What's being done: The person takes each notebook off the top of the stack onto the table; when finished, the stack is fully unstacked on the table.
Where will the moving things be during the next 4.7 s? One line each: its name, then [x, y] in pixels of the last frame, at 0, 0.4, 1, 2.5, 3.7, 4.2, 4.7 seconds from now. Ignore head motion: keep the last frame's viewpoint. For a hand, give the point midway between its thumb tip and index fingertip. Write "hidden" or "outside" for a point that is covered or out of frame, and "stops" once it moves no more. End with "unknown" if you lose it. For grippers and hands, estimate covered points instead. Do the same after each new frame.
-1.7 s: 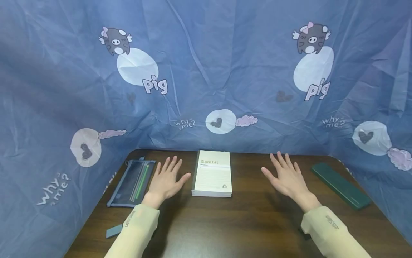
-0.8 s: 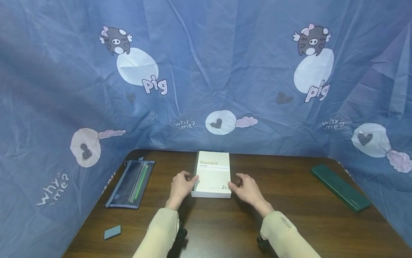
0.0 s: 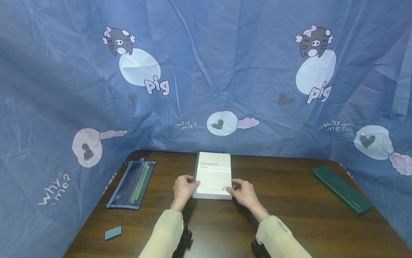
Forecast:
cream Gambit notebook with gray spine: [213, 173] [211, 173] [193, 172] [174, 176] stops
left hand: [194, 177] [190, 178] [174, 177] [155, 180] [156, 181] [169, 172] [191, 178]

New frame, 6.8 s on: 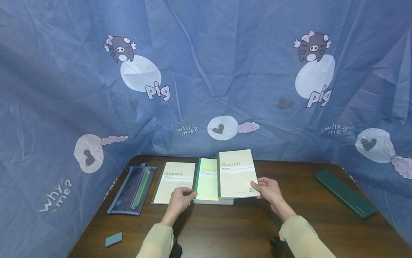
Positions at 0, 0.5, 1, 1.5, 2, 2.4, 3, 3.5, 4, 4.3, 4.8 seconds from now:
cream Gambit notebook with gray spine: [237, 173] [253, 178] [254, 184] stops
right hand: [249, 180] [264, 184] [266, 189] [266, 192] [266, 193] [266, 193] [256, 181] [229, 184] [225, 187] [226, 188] [230, 187]

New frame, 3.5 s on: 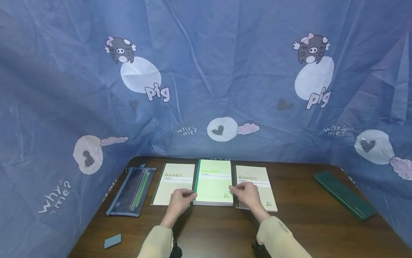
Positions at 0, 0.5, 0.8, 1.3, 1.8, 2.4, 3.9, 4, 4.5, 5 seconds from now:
green Gambit notebook: [214, 181] [213, 181] [214, 181] [218, 181] [235, 180] [271, 178] [295, 191] stops
right hand: [229, 185] [225, 188] [225, 189] [230, 188] [247, 184] [284, 184] [309, 198] [309, 198] [310, 199] [309, 193]

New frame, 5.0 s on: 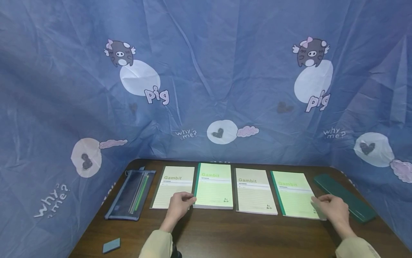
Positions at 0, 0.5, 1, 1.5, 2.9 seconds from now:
right hand: [309, 196] [274, 182] [244, 183] [226, 189] [230, 190]

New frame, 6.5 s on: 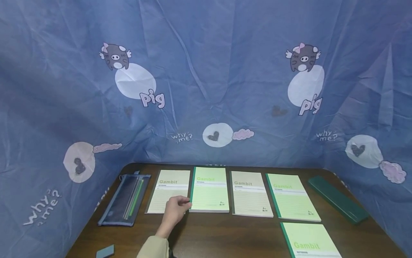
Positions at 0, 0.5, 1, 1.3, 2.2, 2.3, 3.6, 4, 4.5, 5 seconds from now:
green Gambit notebook: [210, 188] [210, 188] [210, 188] [210, 188] [210, 188] [210, 188] [210, 189] [211, 189] [218, 191] [233, 198]

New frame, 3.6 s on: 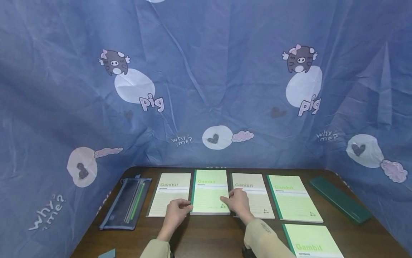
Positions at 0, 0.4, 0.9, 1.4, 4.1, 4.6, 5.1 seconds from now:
green Gambit notebook: [210, 191] [212, 191] [219, 193] [233, 199] hidden hidden [260, 249]
right hand: [221, 195] [223, 194] [231, 193] [244, 200] unknown

